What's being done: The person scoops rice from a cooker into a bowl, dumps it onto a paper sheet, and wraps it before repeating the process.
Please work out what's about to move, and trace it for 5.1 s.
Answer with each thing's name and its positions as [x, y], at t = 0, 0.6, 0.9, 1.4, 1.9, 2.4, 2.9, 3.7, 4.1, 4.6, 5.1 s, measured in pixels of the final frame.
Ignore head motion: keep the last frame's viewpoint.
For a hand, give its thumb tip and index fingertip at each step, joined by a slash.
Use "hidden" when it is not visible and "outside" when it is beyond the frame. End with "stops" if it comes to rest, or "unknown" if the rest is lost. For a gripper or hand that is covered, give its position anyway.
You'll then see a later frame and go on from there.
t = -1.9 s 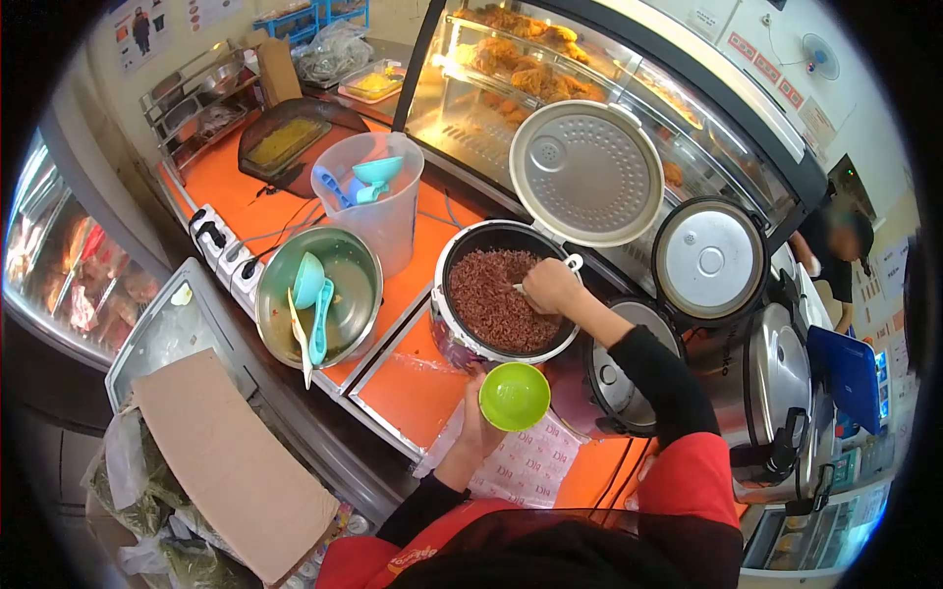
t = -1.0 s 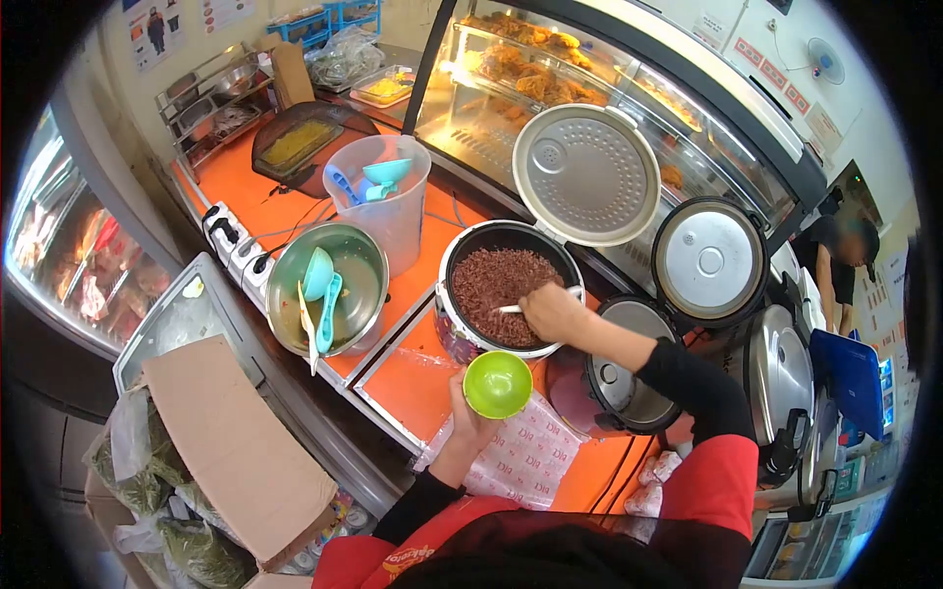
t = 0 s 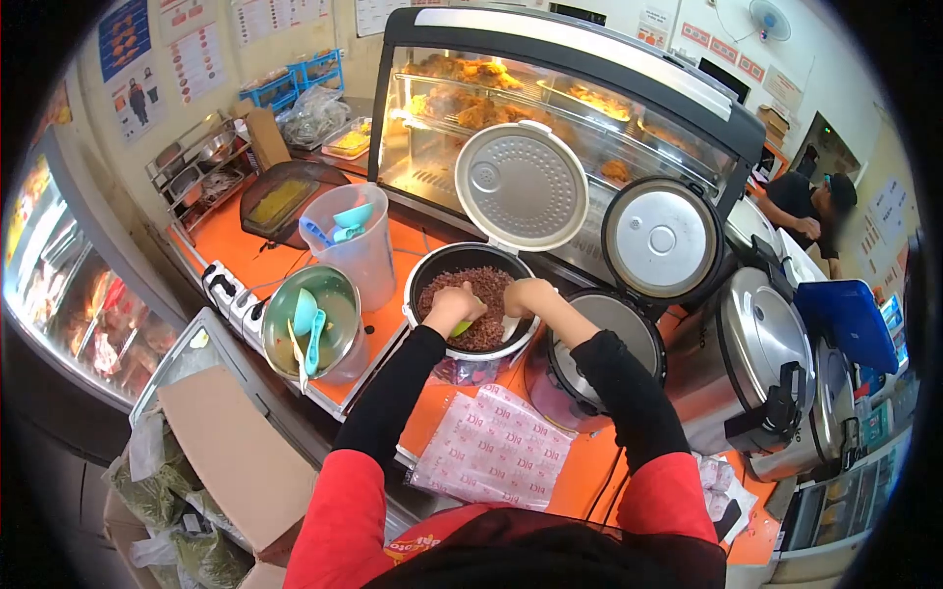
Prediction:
small green bowl: [460, 324] [457, 292] [445, 279] [398, 285] [431, 370] [432, 370] [458, 298] [449, 297] [441, 288] [450, 289] [451, 334]
white rice paddle: [510, 324] [472, 290] [491, 256] [500, 295] [459, 308] [467, 318] [480, 270] [476, 297] [474, 296] [469, 287] [498, 314]
portion of red rice: hidden hidden [449, 273] [401, 281] [429, 368] [429, 368] [464, 284] [454, 285] [450, 283] [452, 306] [455, 332]
left hand: [486, 311]/[463, 287] [470, 269]/[442, 268] [424, 258]/[441, 264] [372, 280]/[392, 270] [394, 368]/[430, 353] [394, 371]/[427, 353] [443, 282]/[437, 279] [444, 280]/[442, 272] [431, 276]/[429, 267] [443, 271]/[441, 265] [422, 348]/[433, 323]
right hand: [517, 316]/[518, 316] [479, 317]/[478, 314] [514, 269]/[523, 277] [518, 293]/[527, 289] [472, 309]/[480, 302] [474, 320]/[479, 316] [501, 291]/[511, 287] [487, 297]/[495, 321] [484, 300]/[486, 316] [491, 296]/[494, 312] [457, 375]/[476, 322]

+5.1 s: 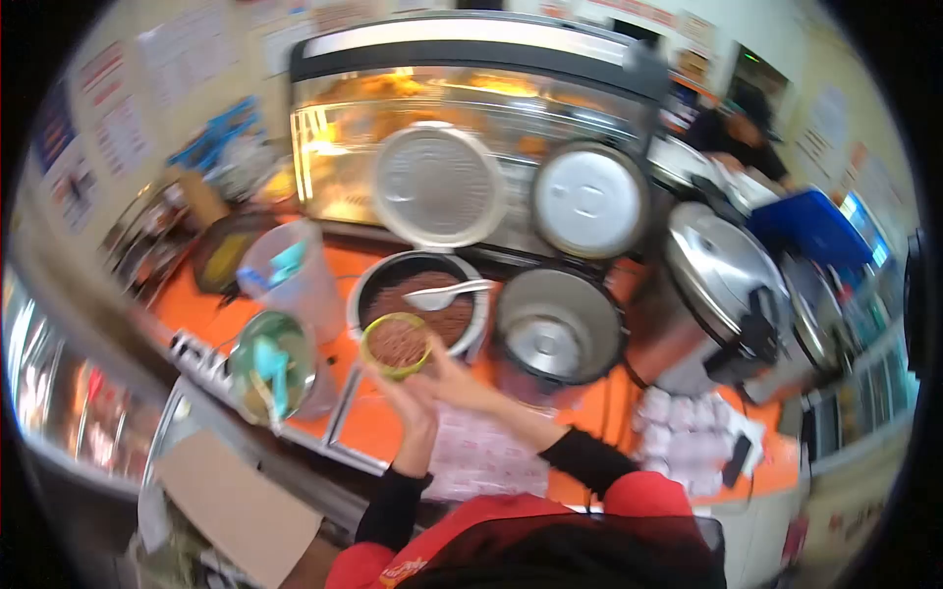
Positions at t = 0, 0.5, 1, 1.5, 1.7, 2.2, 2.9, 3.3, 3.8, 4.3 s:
small green bowl: [396, 345] [531, 472] [494, 447] [493, 447] [560, 449] [589, 423] stops
portion of red rice: [396, 342] [532, 468] [519, 460] [506, 452] stops
left hand: [367, 363]/[375, 338] [481, 483]/[474, 447] unknown
right hand: [408, 382]/[416, 327] [558, 460]/[530, 454] [485, 466]/[493, 431] [483, 460]/[505, 431] [539, 449]/[574, 435] [542, 479]/[558, 460] [543, 493]/[545, 488] [538, 453]/[541, 448] [534, 453]/[537, 444] [531, 457]/[537, 437]

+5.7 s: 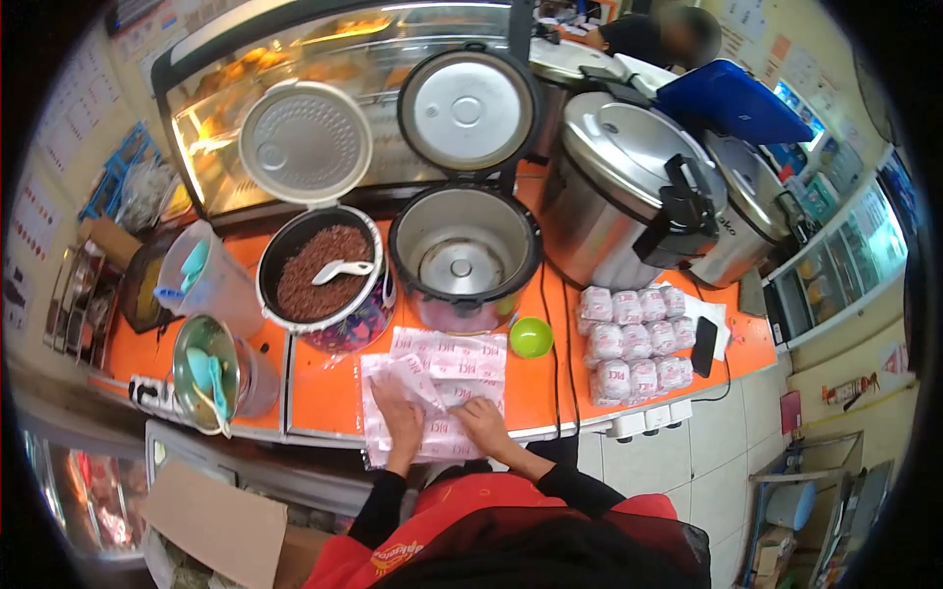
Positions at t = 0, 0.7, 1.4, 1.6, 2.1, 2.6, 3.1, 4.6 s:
pink printed rice wrapper: [441, 384] [443, 394] [443, 390] [442, 390] [445, 399] [446, 404] [444, 384] [705, 363]
left hand: [415, 400]/[410, 378] [406, 412]/[408, 405] [445, 433]/[451, 414] [447, 432]/[448, 410] [422, 407]/[425, 397] [415, 420]/[422, 407] [422, 390]/[422, 359] [481, 408]/[474, 380]
right hand: [464, 421]/[454, 411] [475, 419]/[466, 414] [465, 370]/[459, 363] [464, 392]/[457, 385] [472, 418]/[466, 412] [479, 421]/[474, 412] [472, 386]/[464, 364] [704, 361]/[714, 357]

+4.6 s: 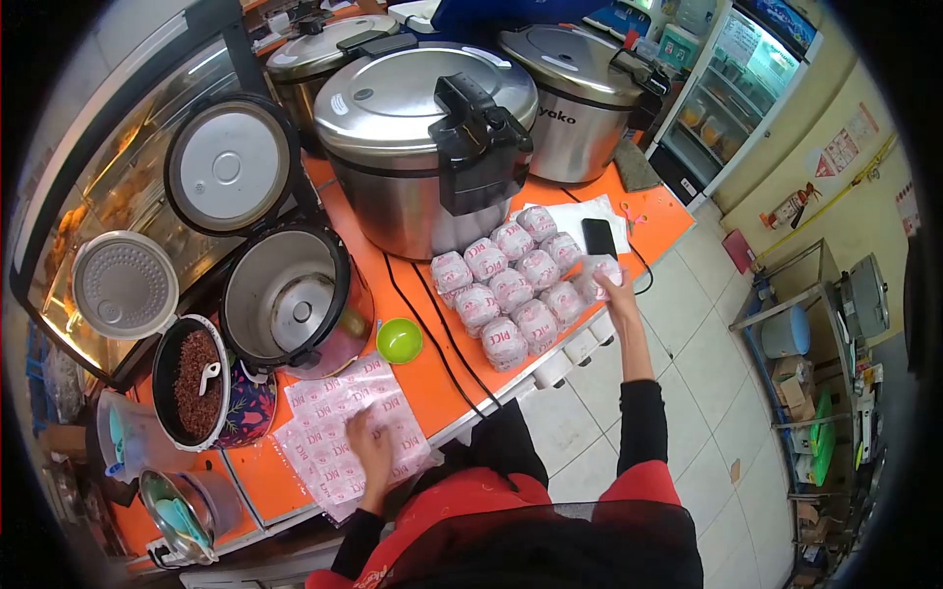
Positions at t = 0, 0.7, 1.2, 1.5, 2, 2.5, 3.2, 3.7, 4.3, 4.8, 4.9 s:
small green bowl: [399, 340] [399, 340] [399, 340] [399, 340] [359, 411] [226, 482] [224, 459] [224, 460] [222, 468] [156, 456] [170, 423]
white rice paddle: [209, 375] [209, 375] [209, 375] [209, 375] [209, 375] [202, 382] [183, 356] [169, 364] [188, 375] [196, 379] [189, 354]
pink printed rice wrapper: [601, 272] [584, 278] [562, 292] stops
left hand: [388, 431]/[367, 409] [377, 436]/[355, 417] [291, 436]/[263, 431] [203, 431]/[197, 422] [316, 426]/[322, 404] [206, 511]/[212, 473] [204, 482]/[211, 448] [203, 480]/[214, 448] [203, 491]/[208, 459] [153, 461]/[139, 454] [174, 424]/[149, 415]
right hand: [595, 274]/[607, 261] [581, 277]/[590, 264] [445, 224]/[449, 210] [337, 352]/[341, 333] [387, 424]/[375, 416] [209, 378]/[209, 364] [184, 352]/[189, 347] [171, 348]/[174, 344] [190, 364]/[190, 357] [187, 373]/[197, 357] [181, 342]/[186, 336]

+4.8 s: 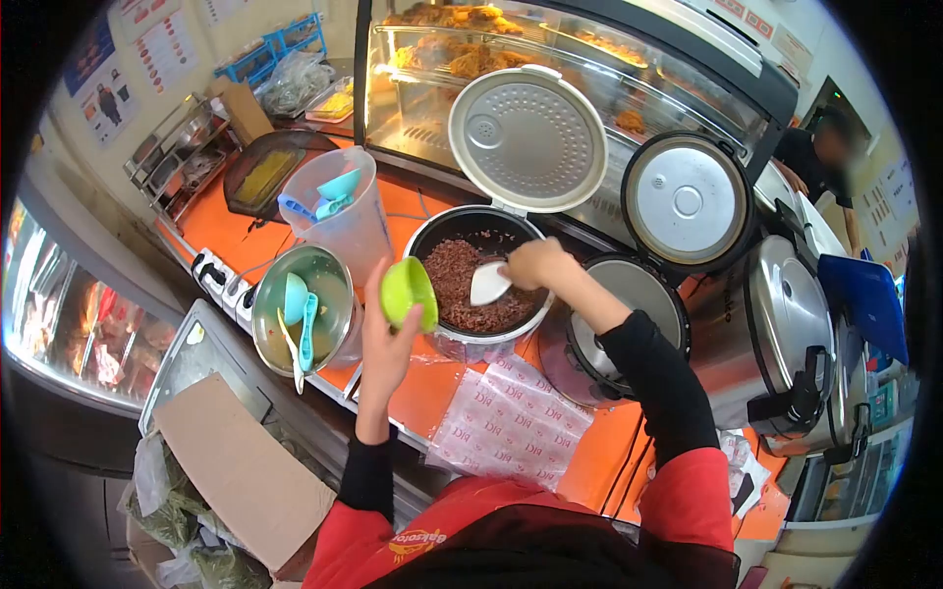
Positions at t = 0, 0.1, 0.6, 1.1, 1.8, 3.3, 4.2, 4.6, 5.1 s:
small green bowl: [408, 294] [444, 283] [460, 302] [461, 283] [461, 262] [436, 294] [465, 267] [456, 263] [455, 267]
white rice paddle: [495, 280] [523, 264] [503, 296] [483, 279] [477, 258] [506, 248] [486, 262] [488, 250] [480, 240]
portion of red rice: hidden hidden hidden hidden hidden [437, 289] [467, 258] [460, 255] [456, 259]
left hand: [418, 306]/[394, 271] [463, 299]/[440, 256] [494, 287]/[456, 260] [484, 260]/[449, 249] [447, 247]/[465, 242] [410, 295]/[407, 276] [453, 250]/[452, 242] [439, 253]/[429, 245] [435, 258]/[433, 250]
right hand: [505, 274]/[521, 272] [540, 256]/[543, 254] [519, 299]/[522, 296] [492, 315]/[492, 315] [503, 272]/[506, 281] [526, 251]/[532, 252] [510, 270]/[520, 294] [504, 257]/[503, 286] [504, 251]/[512, 273]

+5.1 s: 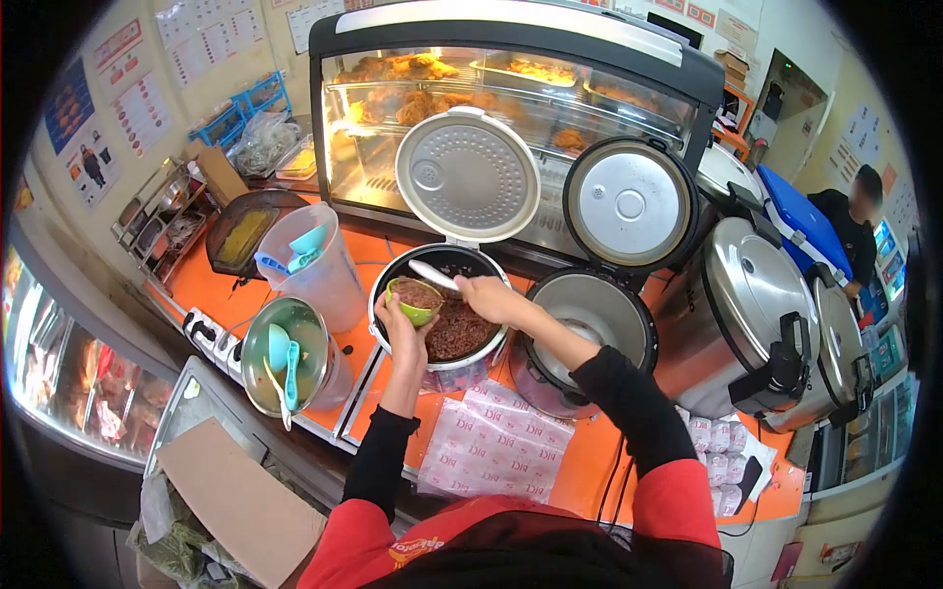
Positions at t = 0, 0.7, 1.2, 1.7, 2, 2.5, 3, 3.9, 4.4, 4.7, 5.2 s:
small green bowl: [414, 302] [520, 406] [498, 456] [561, 459] [602, 453] stops
white rice paddle: [438, 275] [452, 306] stops
black smartphone: [750, 480] [750, 480] [750, 480] [750, 480] [750, 480] [750, 480] [750, 480] [752, 481] [760, 491] [682, 526] [396, 456]
portion of red rice: [415, 294] [519, 402] [512, 433] [507, 457] stops
left hand: [393, 295]/[393, 289] [462, 434]/[447, 404] unknown
right hand: [454, 281]/[467, 301] [551, 415]/[515, 395] [500, 477]/[498, 442] [545, 470]/[582, 450] [587, 466]/[620, 455] [519, 512]/[526, 504] [531, 511]/[534, 501] [744, 492]/[752, 499] [747, 511]/[754, 502] [664, 561]/[681, 513] [494, 522]/[492, 505]

